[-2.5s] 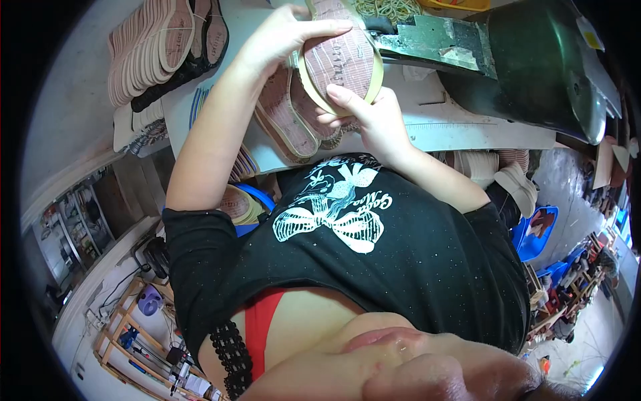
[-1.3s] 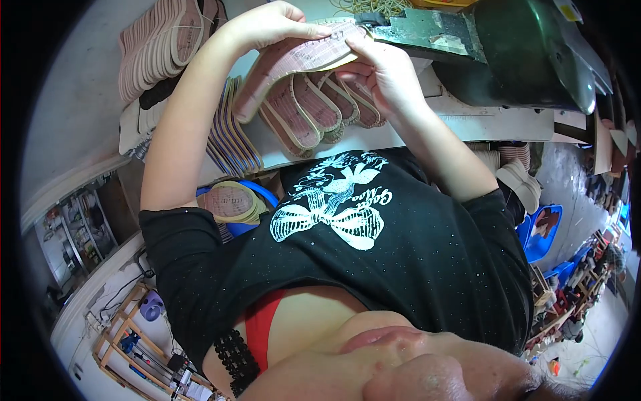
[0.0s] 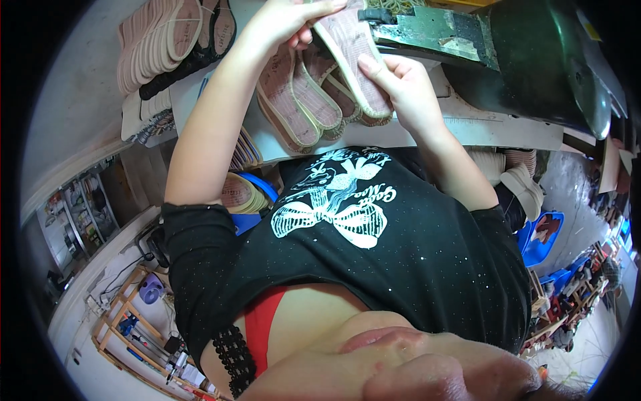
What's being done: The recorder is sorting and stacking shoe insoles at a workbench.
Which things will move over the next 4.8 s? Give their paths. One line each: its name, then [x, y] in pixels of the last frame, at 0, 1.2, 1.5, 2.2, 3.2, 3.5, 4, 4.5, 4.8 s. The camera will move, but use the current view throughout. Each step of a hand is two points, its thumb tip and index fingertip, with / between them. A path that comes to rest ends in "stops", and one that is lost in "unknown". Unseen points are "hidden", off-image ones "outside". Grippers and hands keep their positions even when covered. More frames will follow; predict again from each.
pink insole with yellow-gold trim: [353, 55] hidden hidden hidden hidden [278, 129] stops
pink insole with yellow-gold trim: hidden [291, 70] [328, 105] [317, 86] [355, 52] [356, 42] [346, 32] [333, 25] [313, 29]
left hand: outside/[329, 24] [285, 108]/[249, 54] [295, 57]/[312, 30] [330, 55]/[313, 23] [341, 8]/[328, 6] outside [346, 25]/[360, 1] [342, 20]/[329, 9] [338, 24]/[320, 28]
right hand: [361, 65]/[356, 79] [311, 83]/[304, 73] [359, 83]/[315, 65] [338, 82]/[330, 80] [378, 57]/[375, 60] [368, 81]/[358, 85] [353, 44]/[339, 50] [354, 45]/[338, 46] [362, 39]/[341, 45]

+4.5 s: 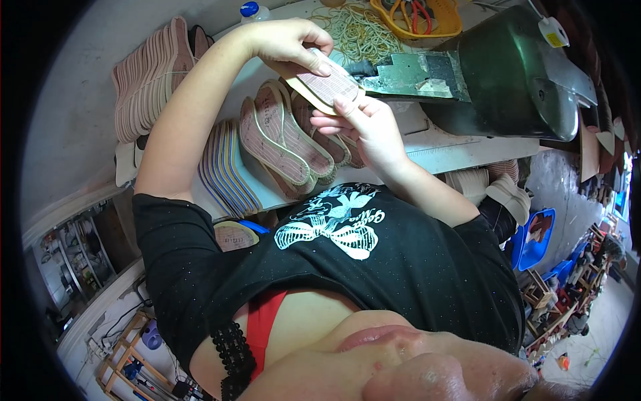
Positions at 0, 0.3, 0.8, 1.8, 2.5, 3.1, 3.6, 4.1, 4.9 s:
pink insole with yellow-gold trim: [319, 78] [301, 84] [290, 128] [331, 141] [335, 103] [328, 95] [319, 76] [308, 75] [299, 122]
left hand: [326, 72]/[313, 61] [323, 78]/[306, 82] [326, 100]/[303, 104] [336, 90]/[325, 109] [323, 59]/[296, 75] [329, 66]/[312, 66] [325, 75]/[322, 53] [324, 70]/[307, 62] [328, 86]/[309, 89]
right hand: [340, 98]/[324, 98] [347, 93]/[327, 98] [357, 84]/[339, 88] [347, 93]/[339, 100] [347, 111]/[340, 113] [339, 125]/[328, 118] [336, 102]/[323, 100] [344, 89]/[326, 89] [343, 84]/[334, 85]

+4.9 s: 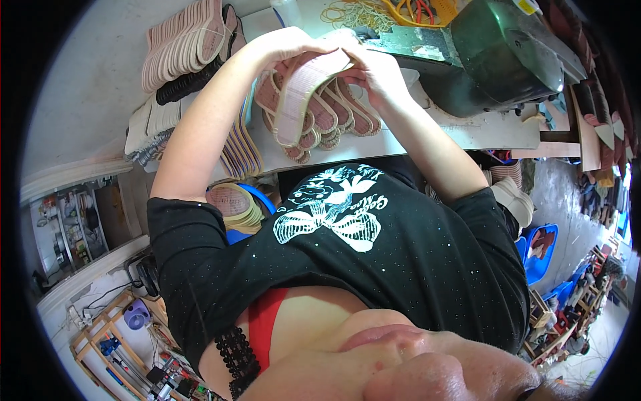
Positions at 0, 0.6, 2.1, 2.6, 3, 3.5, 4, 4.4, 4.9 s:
pink insole with yellow-gold trim: [309, 80] [341, 82] hidden hidden hidden hidden [302, 105] stops
pink insole with yellow-gold trim: hidden hidden [233, 91] [323, 94] [314, 68] [324, 75] [339, 79] [353, 67] [347, 48]
left hand: [336, 50]/[321, 58] [338, 51]/[323, 72] [265, 121]/[204, 118] [294, 53]/[310, 44] [318, 53]/[301, 45] [339, 56]/[310, 43] [324, 41]/[313, 43] [341, 31]/[324, 32] [340, 9]/[303, 2]
right hand: [349, 47]/[342, 51] [347, 74]/[348, 72] [263, 124]/[262, 103] [337, 99]/[318, 63] [331, 84]/[335, 88] [343, 96]/[339, 98] [350, 63]/[345, 72] [366, 85]/[362, 86] [358, 62]/[349, 71]

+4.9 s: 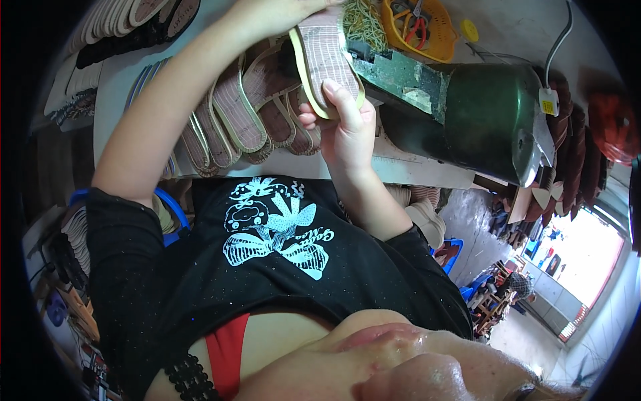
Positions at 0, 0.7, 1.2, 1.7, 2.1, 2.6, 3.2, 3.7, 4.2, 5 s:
pink insole with yellow-gold trim: [325, 55] [312, 38] [282, 46] [259, 103] [306, 122] [319, 84] [320, 70] [317, 47] [293, 47] [259, 70]
left hand: [342, 1]/outside [323, 47]/[313, 34] [318, 50]/[307, 46] [324, 60]/[302, 70] [338, 54]/[308, 75] [345, 41]/[321, 40] [331, 34]/[310, 23] [330, 44]/[322, 30] [307, 41]/[293, 28] [302, 50]/[276, 45]
right hand: [335, 83]/[316, 88] [341, 70]/[313, 66] [350, 65]/[319, 63] [343, 63]/[323, 61] [321, 145]/[314, 135] [336, 86]/[326, 82] [313, 99]/[300, 100] [340, 71]/[320, 71] [344, 63]/[312, 68] [340, 58]/[322, 61]

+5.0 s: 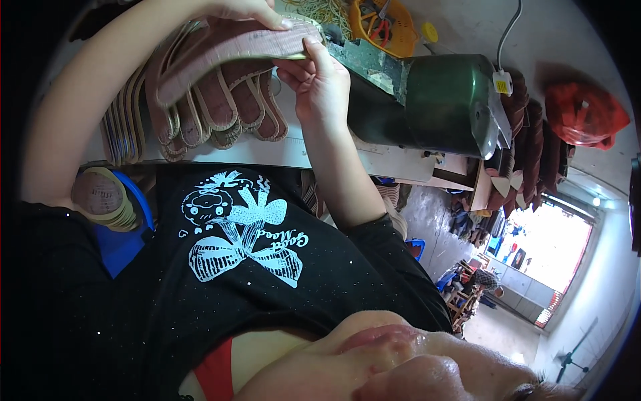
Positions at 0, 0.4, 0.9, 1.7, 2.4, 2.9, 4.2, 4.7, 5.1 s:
pink insole with yellow-gold trim: [238, 48] [275, 82] [297, 58] [189, 66] [199, 41] stops
pink insole with yellow-gold trim: hidden hidden hidden hidden [111, 88] [234, 111] [257, 59] [277, 60] [290, 50]
left hand: [281, 32]/[255, 30] [302, 36]/[266, 60] [301, 48]/[263, 56] [97, 73]/[82, 81] [127, 106]/[87, 89] [230, 59]/[243, 42] [287, 56]/[254, 1] [288, 11]/[286, 7] [303, 5]/[298, 4]
right hand: [315, 40]/[296, 44] [288, 73]/[287, 65] [308, 80]/[304, 86] [204, 115]/[225, 82] [227, 111]/[243, 77] [268, 107]/[242, 92] [267, 96]/[260, 99] [299, 50]/[287, 64] [306, 90]/[289, 86]

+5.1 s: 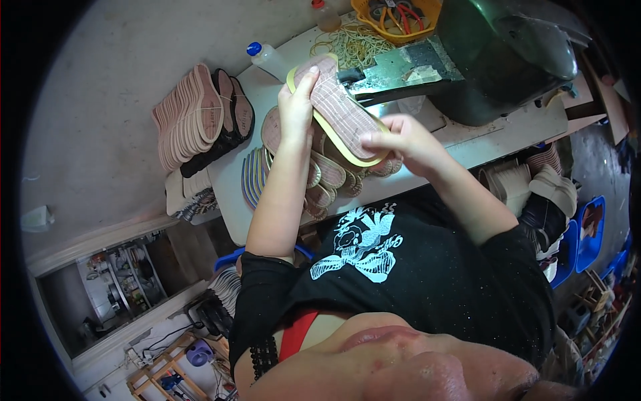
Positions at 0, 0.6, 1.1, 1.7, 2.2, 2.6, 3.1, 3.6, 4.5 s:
pink insole with yellow-gold trim: [337, 108] [325, 95] [316, 102] [289, 122] [329, 153] [350, 135] [333, 114] [325, 104] [293, 115]
left hand: [314, 70]/[316, 67] [324, 74]/[319, 50] [321, 95]/[309, 93] [317, 97]/[305, 105] [327, 101]/[315, 125] [326, 90]/[312, 117] [326, 97]/[322, 92] [321, 82]/[299, 62] [316, 99]/[298, 105]
right hand: [364, 135]/[355, 136] [333, 110]/[324, 120] [335, 95]/[324, 113] [333, 93]/[323, 110] [338, 99]/[328, 113] [361, 162]/[356, 160] [336, 114]/[332, 118] [330, 132]/[325, 143] [335, 99]/[326, 112]

